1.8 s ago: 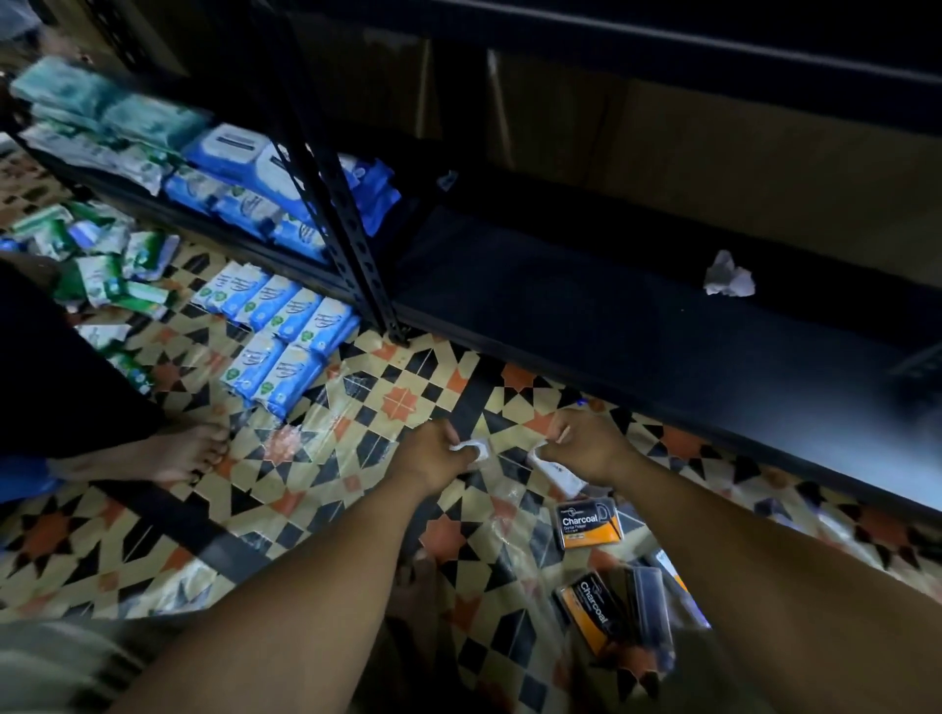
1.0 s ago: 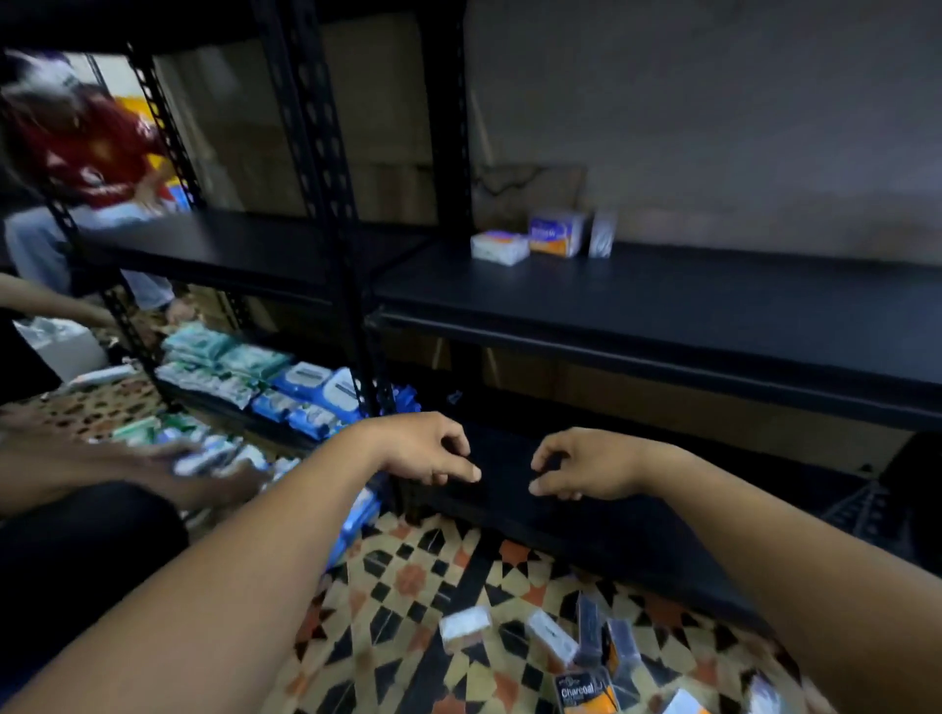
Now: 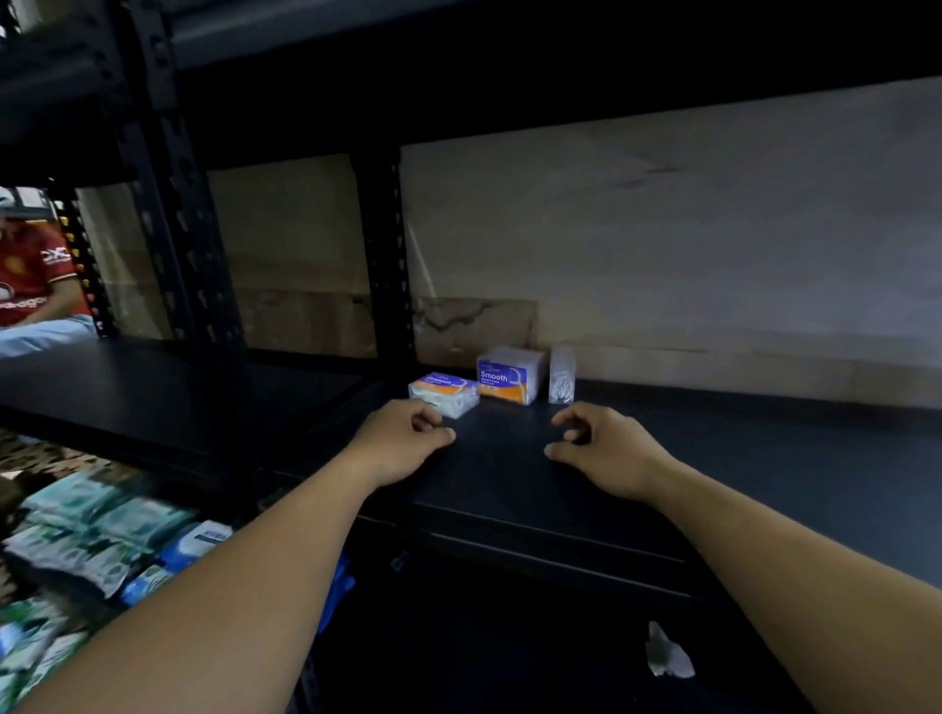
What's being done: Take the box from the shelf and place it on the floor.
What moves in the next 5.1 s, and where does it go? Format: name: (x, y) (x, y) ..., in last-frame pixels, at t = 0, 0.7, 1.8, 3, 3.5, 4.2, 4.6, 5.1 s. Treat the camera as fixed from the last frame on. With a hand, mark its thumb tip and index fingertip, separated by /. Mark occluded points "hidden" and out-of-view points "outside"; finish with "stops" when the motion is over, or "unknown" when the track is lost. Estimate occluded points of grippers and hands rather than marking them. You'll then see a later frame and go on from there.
purple and orange Smooth floss box: (445, 393) (454, 396) (404, 480) outside outside outside stops
purple and orange Smooth floss box: (561, 375) (563, 379) (560, 455) outside outside stops
left hand: (454, 434)/(440, 430) (465, 379)/(424, 393) (414, 498)/(401, 462) outside outside outside/(427, 684) (459, 542)/(451, 499) (488, 464)/(481, 442)
right hand: (546, 447)/(552, 425) (542, 386)/(560, 347) (566, 493)/(572, 439) outside outside outside (522, 545)/(517, 509) (552, 487)/(546, 439)

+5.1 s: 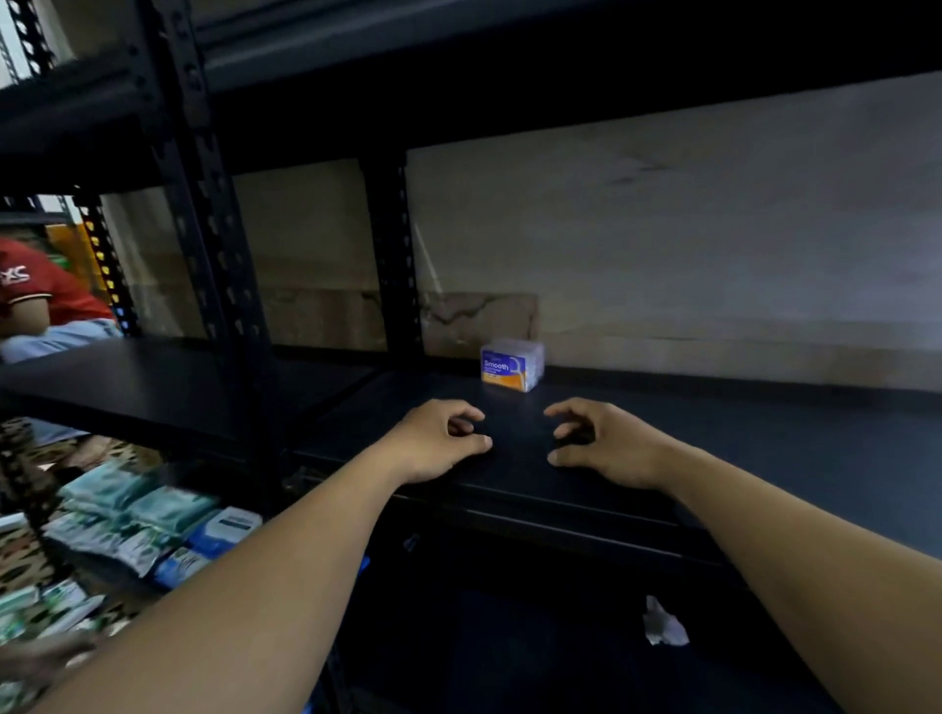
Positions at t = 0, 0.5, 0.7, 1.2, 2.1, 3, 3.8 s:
purple and orange Smooth floss box: (506, 368) (506, 368) (506, 368) (496, 369) (489, 418) (354, 711) outside
purple and orange Smooth floss box: (524, 352) (524, 352) (524, 352) (534, 361) (556, 411) (458, 701) outside
left hand: (491, 443)/(484, 424) (499, 389)/(473, 354) (508, 376)/(479, 325) (499, 377)/(480, 356) (492, 450)/(475, 402) outside/(334, 694) outside
right hand: (548, 462)/(544, 419) (553, 385)/(558, 351) (550, 371)/(549, 326) (541, 367)/(549, 344) (567, 439)/(564, 389) outside/(466, 656) outside

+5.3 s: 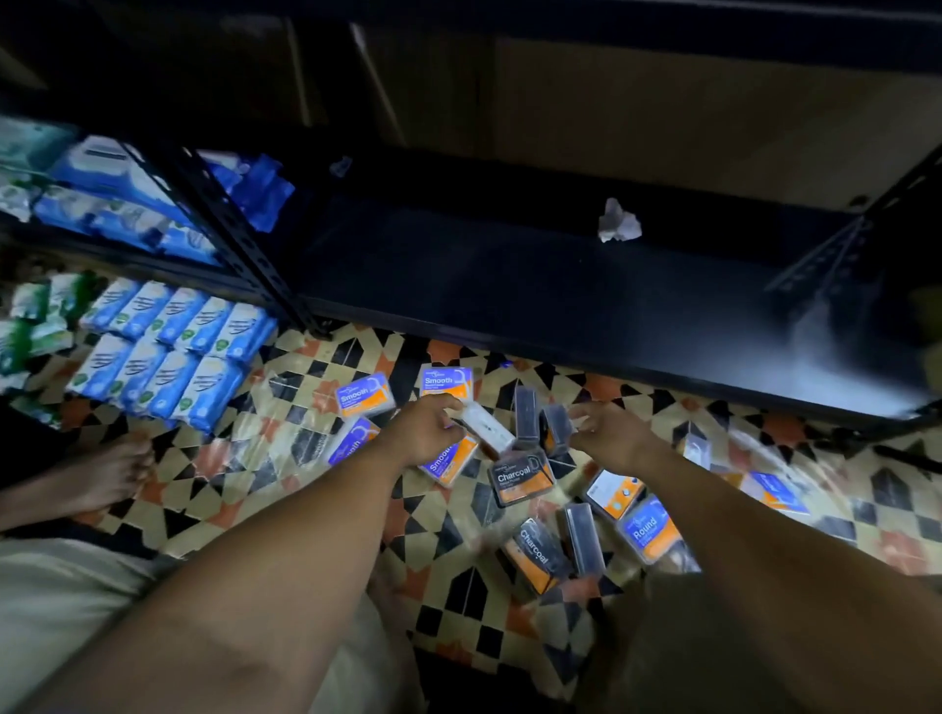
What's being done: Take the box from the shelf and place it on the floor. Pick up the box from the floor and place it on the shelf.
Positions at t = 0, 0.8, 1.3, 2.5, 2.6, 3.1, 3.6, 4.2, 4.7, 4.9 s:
purple and orange Smooth floss box: (484, 428) (491, 432) (482, 407) outside outside outside outside outside outside outside
black and orange Charcoal floss box: (556, 428) (558, 424) (566, 413) outside outside outside outside outside outside outside
left hand: (462, 429)/(462, 408) (470, 442)/(484, 418) (474, 423)/(471, 400) outside outside outside outside outside outside outside
right hand: (555, 429)/(561, 423) (567, 437)/(564, 408) (580, 429)/(564, 400) outside outside outside outside outside outside outside

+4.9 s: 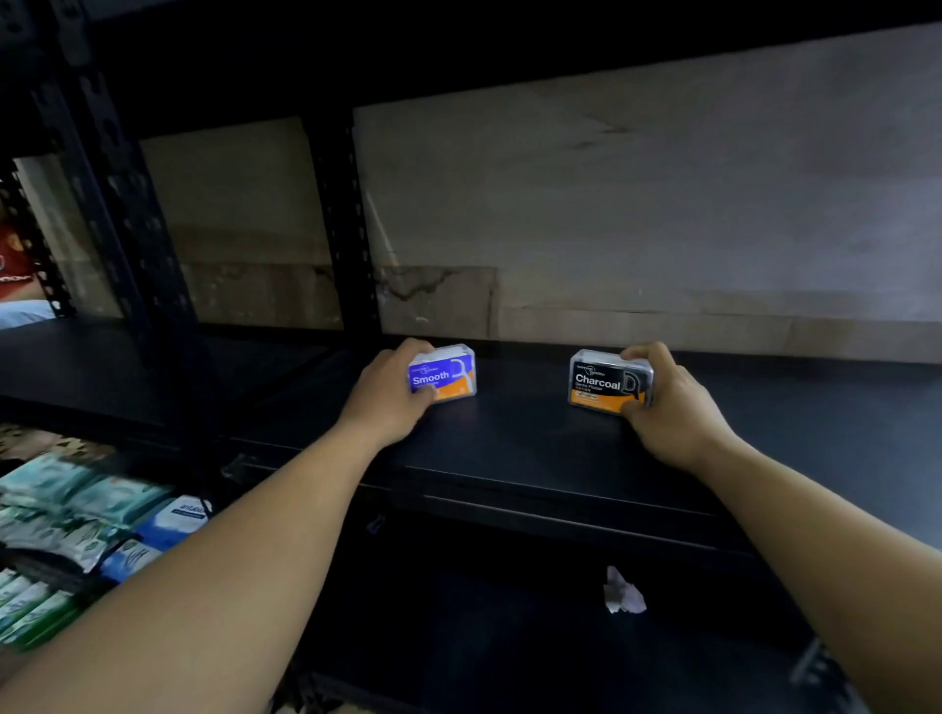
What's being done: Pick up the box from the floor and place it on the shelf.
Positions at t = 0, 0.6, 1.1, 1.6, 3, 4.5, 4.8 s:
purple and orange Smooth floss box: (443, 374) (424, 361) stops
purple and orange Smooth floss box: outside outside outside outside outside (407, 589) (400, 430)
black and orange Charcoal floss box: (609, 383) (617, 378) (618, 378) (623, 366) stops
black and orange Charcoal floss box: outside outside outside outside outside (556, 588) (588, 428)
left hand: (429, 389)/(430, 352) (403, 375)/(405, 326) (422, 402)/(397, 355) (451, 542)/(433, 488) outside (402, 632)/(408, 536) (398, 462)/(402, 377)
right hand: (633, 405)/(622, 357) (645, 400)/(646, 344) (638, 397)/(657, 340) (603, 568)/(601, 521) outside (573, 628)/(556, 541) (605, 458)/(600, 384)

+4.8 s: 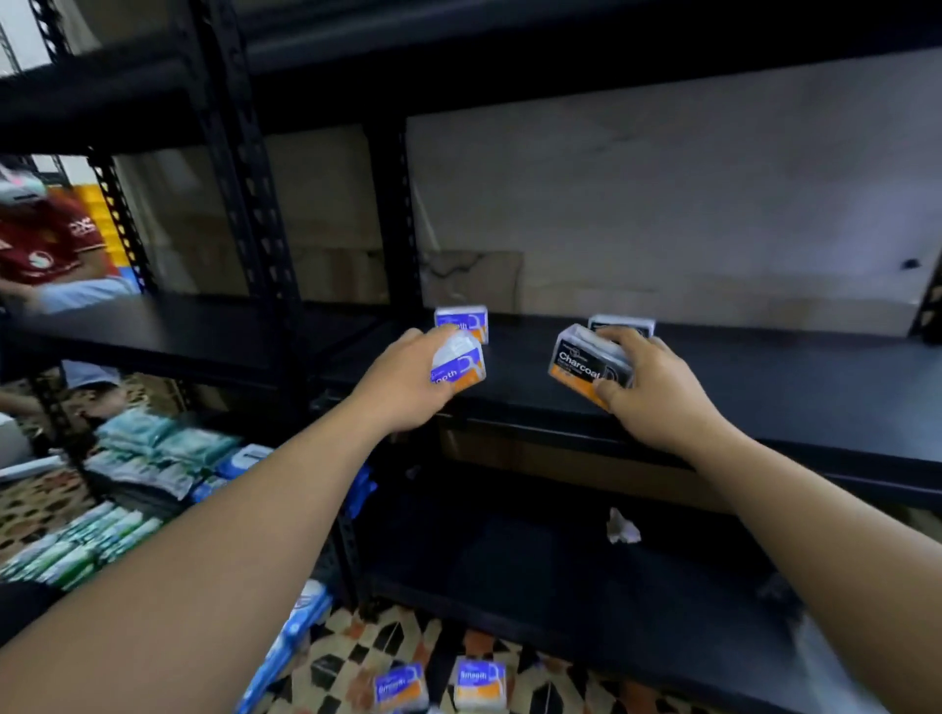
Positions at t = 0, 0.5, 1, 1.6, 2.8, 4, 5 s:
purple and orange Smooth floss box: (456, 362) (460, 350) (460, 335) (455, 336) (454, 323) stops
purple and orange Smooth floss box: (480, 683) (480, 683) (480, 683) (480, 683) (480, 683) (486, 684) (494, 659)
black and orange Charcoal floss box: (590, 365) (600, 360) (602, 348) (608, 346) (614, 332) stops
black and orange Charcoal floss box: outside outside outside outside outside outside (566, 700)
left hand: (456, 382)/(457, 326) (456, 355)/(458, 315) (454, 343)/(455, 306) (452, 336)/(444, 304) (464, 708)/(459, 663) outside/(477, 663) (487, 680)/(490, 630)
right hand: (600, 381)/(599, 332) (618, 359)/(611, 322) (612, 349)/(615, 317) (607, 342)/(626, 301) outside/(581, 708) outside outside/(573, 685)

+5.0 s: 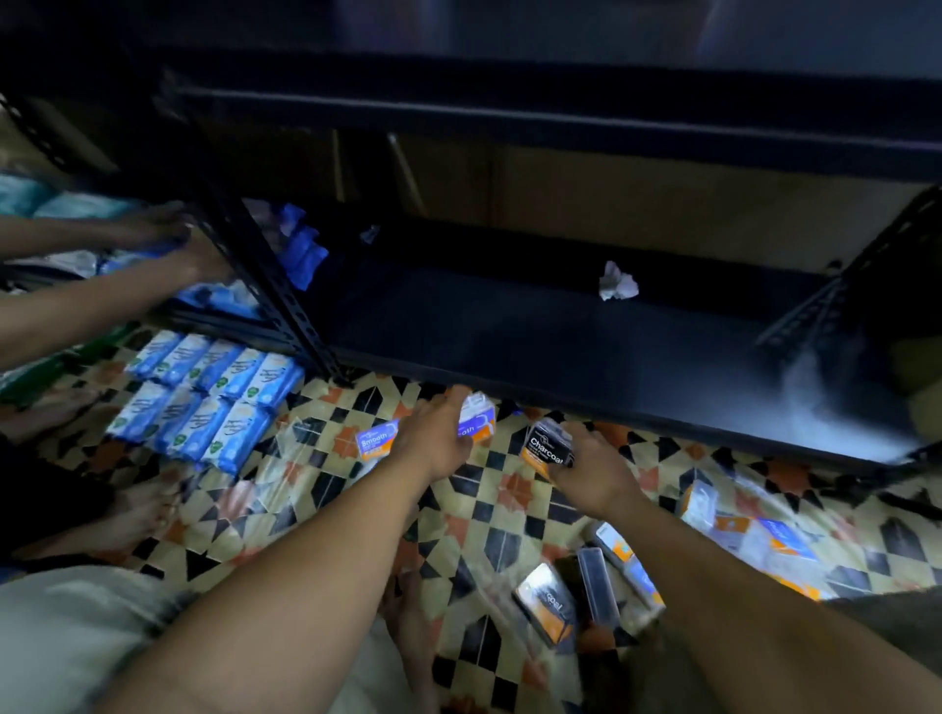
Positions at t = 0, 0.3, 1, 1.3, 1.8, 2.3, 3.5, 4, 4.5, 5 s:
purple and orange Smooth floss box: (473, 418) (469, 388) outside outside outside outside outside outside hidden hidden
black and orange Charcoal floss box: (548, 448) (553, 407) outside outside outside outside outside outside hidden hidden
left hand: (466, 436)/(468, 393) (459, 412)/(462, 360) (400, 35)/outside (415, 16)/outside outside outside (420, 153)/(394, 70) (431, 377)/(429, 328) (479, 513)/(487, 466) (534, 586)/(547, 542)
right hand: (553, 466)/(554, 434) (562, 426)/(562, 374) (669, 8)/outside outside outside outside (627, 111)/(673, 26) (601, 401)/(590, 364) (661, 474)/(648, 439) (605, 549)/(602, 514)

